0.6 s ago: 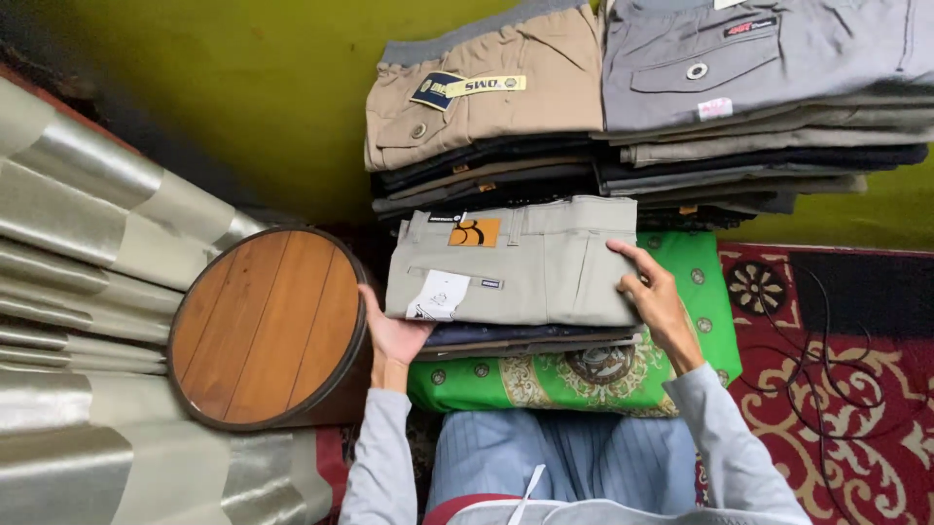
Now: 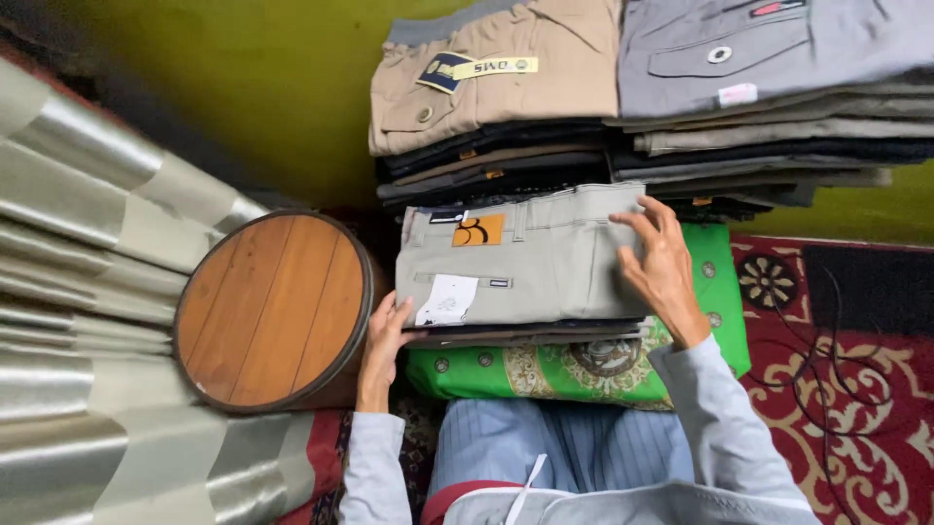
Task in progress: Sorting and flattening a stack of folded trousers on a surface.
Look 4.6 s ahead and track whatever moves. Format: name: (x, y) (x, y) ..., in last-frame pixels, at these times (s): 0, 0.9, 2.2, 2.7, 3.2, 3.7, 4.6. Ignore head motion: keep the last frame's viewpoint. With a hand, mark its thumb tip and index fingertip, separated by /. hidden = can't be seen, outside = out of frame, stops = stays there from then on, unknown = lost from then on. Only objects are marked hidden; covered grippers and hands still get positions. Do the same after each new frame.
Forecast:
left hand: (412, 297)/(401, 290) (435, 324)/(406, 274) (514, 236)/(518, 209) (512, 235)/(516, 207) (572, 249)/(565, 209) (547, 253)/(559, 214) (501, 241)/(495, 217)
right hand: (628, 253)/(611, 218) (560, 228)/(556, 206) (555, 317)/(541, 276) (603, 304)/(569, 280) (603, 307)/(572, 275) (555, 227)/(554, 200) (537, 242)/(540, 213)

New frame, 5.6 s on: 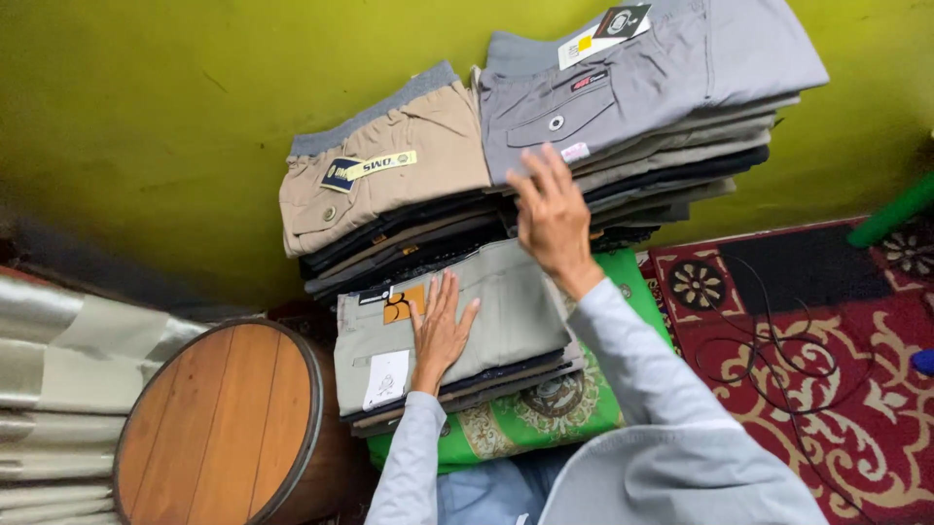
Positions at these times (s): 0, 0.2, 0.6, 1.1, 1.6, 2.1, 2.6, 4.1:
folded lavender-gray trousers with elastic waistband: (645, 76) (645, 76) (645, 76) (645, 76) (641, 59) (594, 123) (553, 156) (449, 315)
left hand: (476, 304)/(455, 280) (474, 303)/(452, 280) (473, 304)/(452, 279) (537, 295)/(521, 256) (524, 287)/(517, 259) (450, 163)/(471, 175) (461, 210)/(436, 194) (408, 297)/(391, 280)
right hand: (523, 205)/(506, 178) (546, 183)/(530, 142) (545, 171)/(530, 144) (536, 163)/(530, 146) (552, 109)/(539, 82) (520, 195)/(521, 170) (742, 131)/(704, 131) (469, 261)/(464, 238)

